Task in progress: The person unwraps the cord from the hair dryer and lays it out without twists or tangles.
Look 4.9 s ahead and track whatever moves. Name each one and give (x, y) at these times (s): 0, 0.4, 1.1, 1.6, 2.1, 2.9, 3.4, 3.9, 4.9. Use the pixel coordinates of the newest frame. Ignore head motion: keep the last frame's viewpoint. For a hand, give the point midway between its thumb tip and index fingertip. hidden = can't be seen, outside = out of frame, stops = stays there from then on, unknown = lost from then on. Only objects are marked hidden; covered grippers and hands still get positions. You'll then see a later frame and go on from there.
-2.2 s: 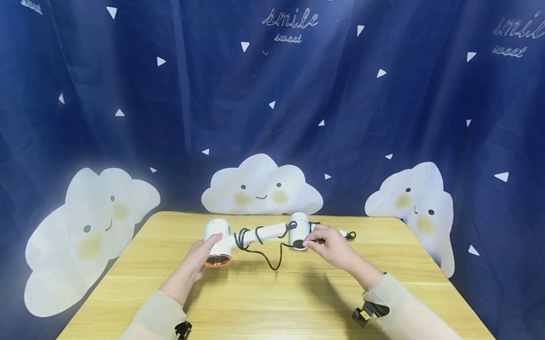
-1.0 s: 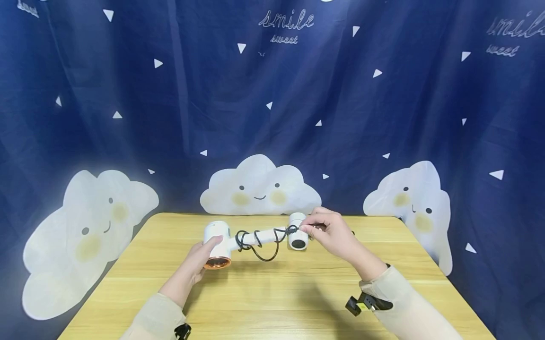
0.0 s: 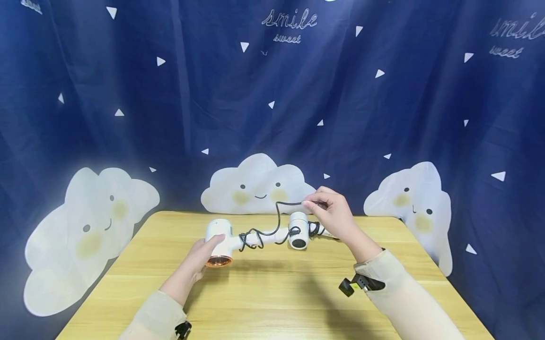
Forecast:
black hair dryer power cord: (276, 230) (278, 225) (277, 217) (279, 220) (277, 224) (278, 239) (279, 238) (279, 241) (277, 243)
right hand: (303, 205) (304, 199) (307, 196) (306, 201) (306, 210) (310, 226) (312, 232) (315, 236) (324, 236)

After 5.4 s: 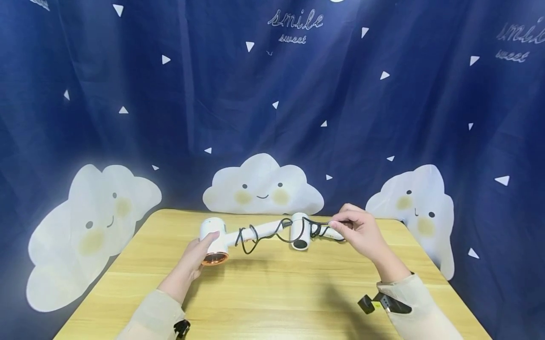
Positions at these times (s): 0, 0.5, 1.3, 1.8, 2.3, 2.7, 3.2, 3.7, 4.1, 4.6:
black hair dryer power cord: (279, 237) (279, 230) (285, 219) (287, 217) (291, 217) (288, 231) (284, 246) (281, 256) (280, 261) (280, 263)
right hand: (331, 226) (335, 213) (351, 182) (351, 176) (353, 181) (349, 190) (346, 199) (348, 208) (355, 214) (364, 224)

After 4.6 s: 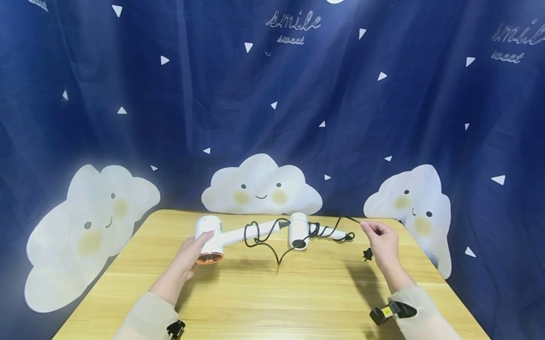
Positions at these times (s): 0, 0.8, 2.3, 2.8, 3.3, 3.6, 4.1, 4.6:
right hand: (362, 223) (368, 234) (375, 233) (367, 243) (365, 251) (365, 253) (367, 251) (363, 247)

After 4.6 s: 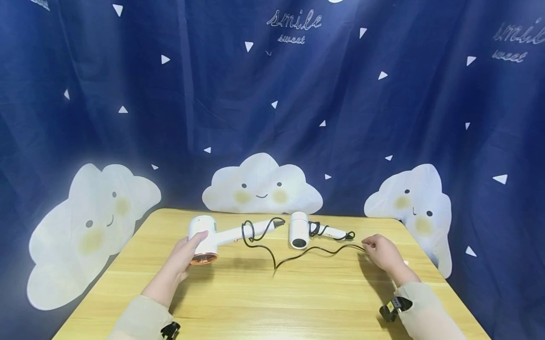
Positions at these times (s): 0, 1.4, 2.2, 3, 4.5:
black hair dryer power cord: (276, 268) (276, 268) (276, 268) (271, 250) (271, 237)
right hand: (363, 246) (316, 240) (286, 247) (269, 250) (278, 232)

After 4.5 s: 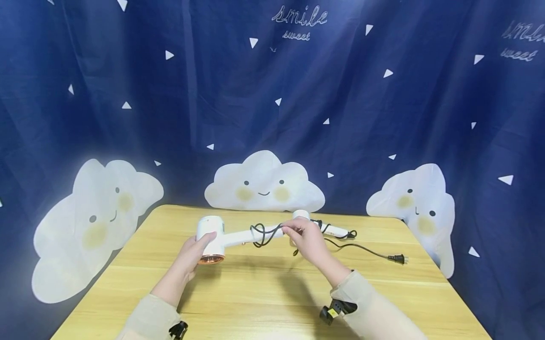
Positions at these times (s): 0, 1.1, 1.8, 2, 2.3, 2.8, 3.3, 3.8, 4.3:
black hair dryer power cord: (273, 234) (272, 220) (264, 226) (265, 244) (265, 253) (262, 260) (263, 250) (268, 227) (268, 214)
right hand: (280, 230) (283, 216) (278, 240) (273, 246) (271, 254) (269, 262) (272, 250) (279, 230) (286, 218)

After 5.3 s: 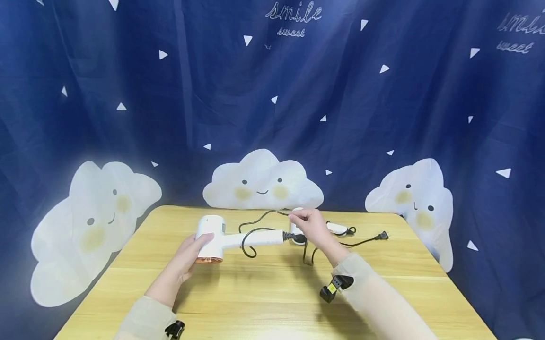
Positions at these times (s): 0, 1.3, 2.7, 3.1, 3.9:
black hair dryer power cord: (268, 212) (272, 242) (272, 206) (273, 196) (272, 202)
right hand: (287, 217) (284, 248) (293, 212) (295, 202) (302, 203)

